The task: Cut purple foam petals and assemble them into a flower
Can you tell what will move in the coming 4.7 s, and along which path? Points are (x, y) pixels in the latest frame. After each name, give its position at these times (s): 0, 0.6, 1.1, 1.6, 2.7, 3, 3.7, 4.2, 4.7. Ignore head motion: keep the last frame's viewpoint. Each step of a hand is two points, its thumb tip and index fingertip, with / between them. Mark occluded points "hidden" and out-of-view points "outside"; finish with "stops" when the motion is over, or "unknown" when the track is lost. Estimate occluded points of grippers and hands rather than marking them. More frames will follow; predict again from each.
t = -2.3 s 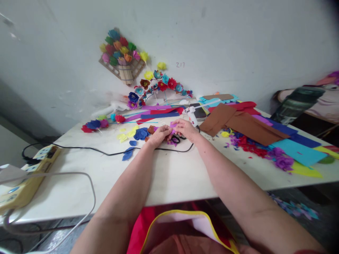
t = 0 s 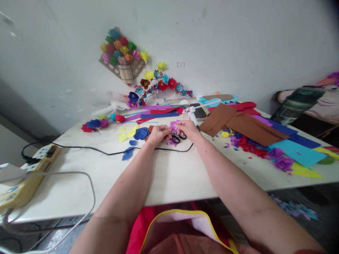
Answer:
black-handled scissors: (175, 137) (175, 137) (175, 137) (175, 137) (175, 136) (178, 133) (177, 130) stops
small purple foam piece: (173, 127) (172, 126) (171, 126) (171, 125) (165, 124) stops
left hand: (174, 130)/(170, 132) (173, 128)/(170, 127) (172, 126)/(170, 130) (172, 127)/(168, 130) (167, 123)/(163, 127) stops
right hand: (173, 126)/(176, 128) (171, 126)/(175, 126) (171, 128)/(171, 124) (172, 127)/(175, 129) (176, 137)/(174, 130) (173, 136)/(175, 135) (172, 126)/(175, 134) (172, 130)/(175, 135) (171, 132)/(173, 135)

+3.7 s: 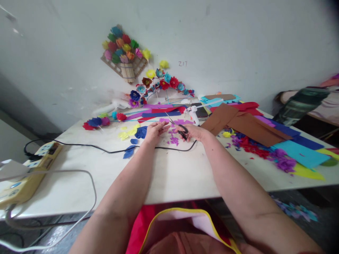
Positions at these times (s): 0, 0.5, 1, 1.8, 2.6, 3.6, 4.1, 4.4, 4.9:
right hand: (174, 126)/(176, 133) (173, 129)/(176, 134) (172, 131)/(175, 134) (172, 133)/(175, 135) (172, 134)/(176, 134) (170, 134)/(176, 135) (171, 132)/(174, 135) (170, 132)/(175, 135) (170, 135)/(176, 135)

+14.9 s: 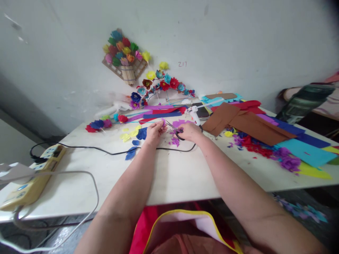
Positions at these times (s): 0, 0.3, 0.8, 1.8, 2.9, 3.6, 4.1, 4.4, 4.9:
black-handled scissors: (176, 131) (178, 133) (180, 138) stops
small purple foam piece: (164, 123) (167, 125) (170, 125) (173, 126) (174, 128) (173, 130) (174, 128) stops
left hand: (164, 120)/(163, 123) (167, 122)/(165, 125) (170, 124)/(169, 126) (173, 126)/(172, 127) stops
right hand: (175, 135)/(178, 132) (179, 134)/(181, 132) (179, 131)/(177, 131) (174, 126)/(175, 129) (174, 129)/(173, 128) (178, 138)/(175, 139) (174, 128)/(177, 132) stops

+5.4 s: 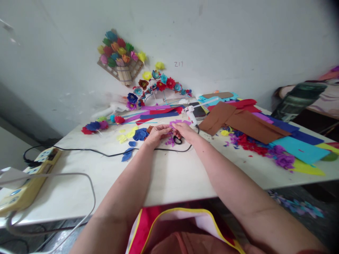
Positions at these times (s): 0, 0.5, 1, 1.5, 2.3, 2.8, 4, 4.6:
small purple foam piece: (172, 128) (172, 127) (171, 128) (171, 128) (171, 128) (171, 128) (169, 124) (164, 121)
left hand: (171, 129)/(171, 127) (173, 130)/(173, 129) (173, 130)/(172, 130) (172, 129)/(170, 130) (170, 128)/(167, 129) (170, 128)/(166, 129) (168, 125)/(166, 127) (164, 121)/(162, 125)

